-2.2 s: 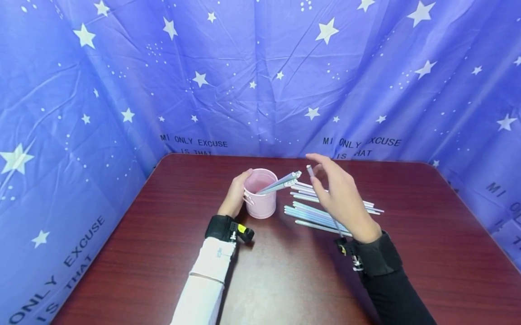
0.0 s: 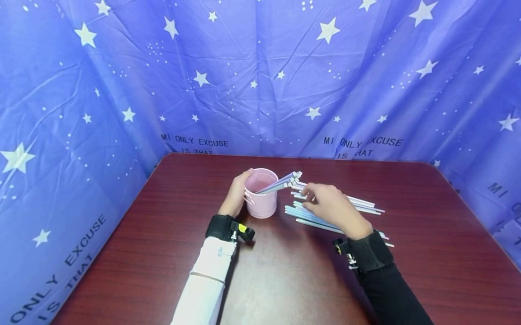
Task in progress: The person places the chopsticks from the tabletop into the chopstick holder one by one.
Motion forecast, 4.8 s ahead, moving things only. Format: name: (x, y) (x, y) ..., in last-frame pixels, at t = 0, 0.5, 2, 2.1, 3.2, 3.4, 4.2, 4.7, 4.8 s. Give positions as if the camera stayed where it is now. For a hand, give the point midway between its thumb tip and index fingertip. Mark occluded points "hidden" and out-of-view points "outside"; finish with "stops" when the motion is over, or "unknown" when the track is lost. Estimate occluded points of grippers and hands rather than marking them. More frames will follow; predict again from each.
pale green chopstick: (340, 232) (343, 232) (325, 204) (320, 196) (285, 179) (277, 180) hidden hidden hidden
right hand: (307, 200) (312, 229) (321, 178) (326, 170) (310, 169) (311, 168) (303, 220) stops

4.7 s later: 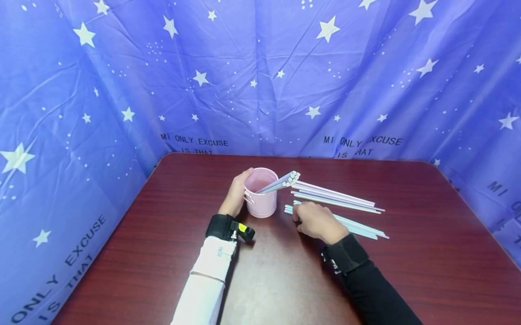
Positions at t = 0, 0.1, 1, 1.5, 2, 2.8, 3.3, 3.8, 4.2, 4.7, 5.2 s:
light blue chopstick: hidden hidden (327, 229) (326, 229) (325, 210) (314, 173) (308, 164) (277, 183) (277, 183) hidden hidden
right hand: (302, 224) (303, 221) (306, 221) (307, 220) (310, 196) (334, 158) (328, 158) (303, 169) (309, 175) (305, 210) (306, 224)

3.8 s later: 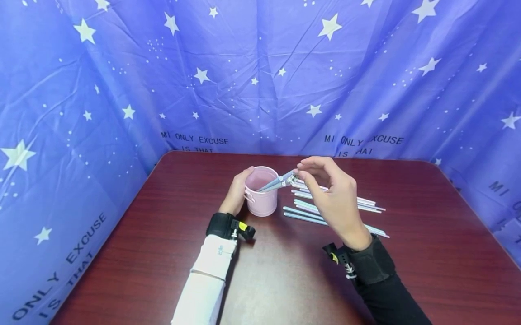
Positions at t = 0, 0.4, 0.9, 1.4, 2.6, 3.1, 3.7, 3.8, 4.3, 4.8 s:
light blue chopstick: (326, 223) (326, 223) (326, 223) (328, 226) (305, 217) (310, 200) (316, 157) (309, 162) (275, 179) (275, 179)
right hand: (305, 168) (311, 174) (305, 209) (307, 223) (293, 204) (312, 184) (339, 156) (334, 158) (308, 168) (313, 173)

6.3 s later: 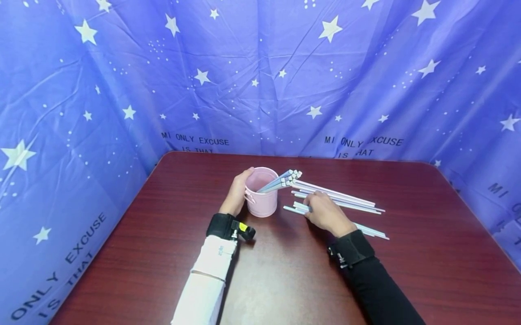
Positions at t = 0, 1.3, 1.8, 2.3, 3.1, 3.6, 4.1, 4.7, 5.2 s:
light blue chopstick: (339, 219) (338, 199) (323, 184) (305, 158) (280, 182) hidden hidden hidden hidden
right hand: (309, 211) (319, 187) (329, 164) (339, 154) (316, 166) (306, 195) (307, 214) stops

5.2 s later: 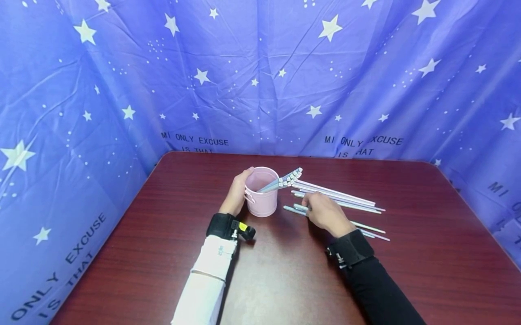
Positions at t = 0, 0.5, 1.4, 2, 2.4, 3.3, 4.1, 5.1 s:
pale green chopstick: (339, 218) (339, 206) (322, 171) (294, 171) (278, 179) hidden hidden hidden
purple chopstick: hidden (339, 222) (339, 222) (339, 222) (339, 222) (339, 222) (340, 224) (333, 198)
right hand: (311, 212) (316, 190) (337, 161) (317, 165) (314, 168) (306, 210) (313, 217) (315, 183)

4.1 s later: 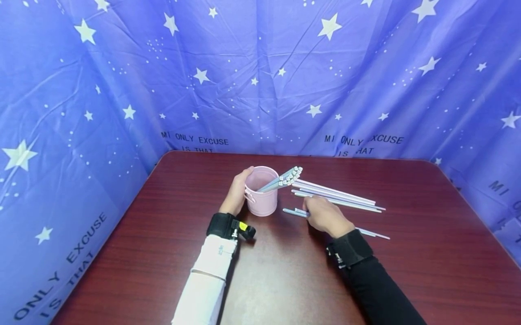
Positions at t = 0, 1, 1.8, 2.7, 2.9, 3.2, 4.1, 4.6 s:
purple chopstick: (340, 223) (333, 198) (326, 157) (289, 167) (282, 175) stops
right hand: (313, 216) (315, 183) (349, 151) (317, 161) (317, 162) (314, 170) (313, 217) (316, 217)

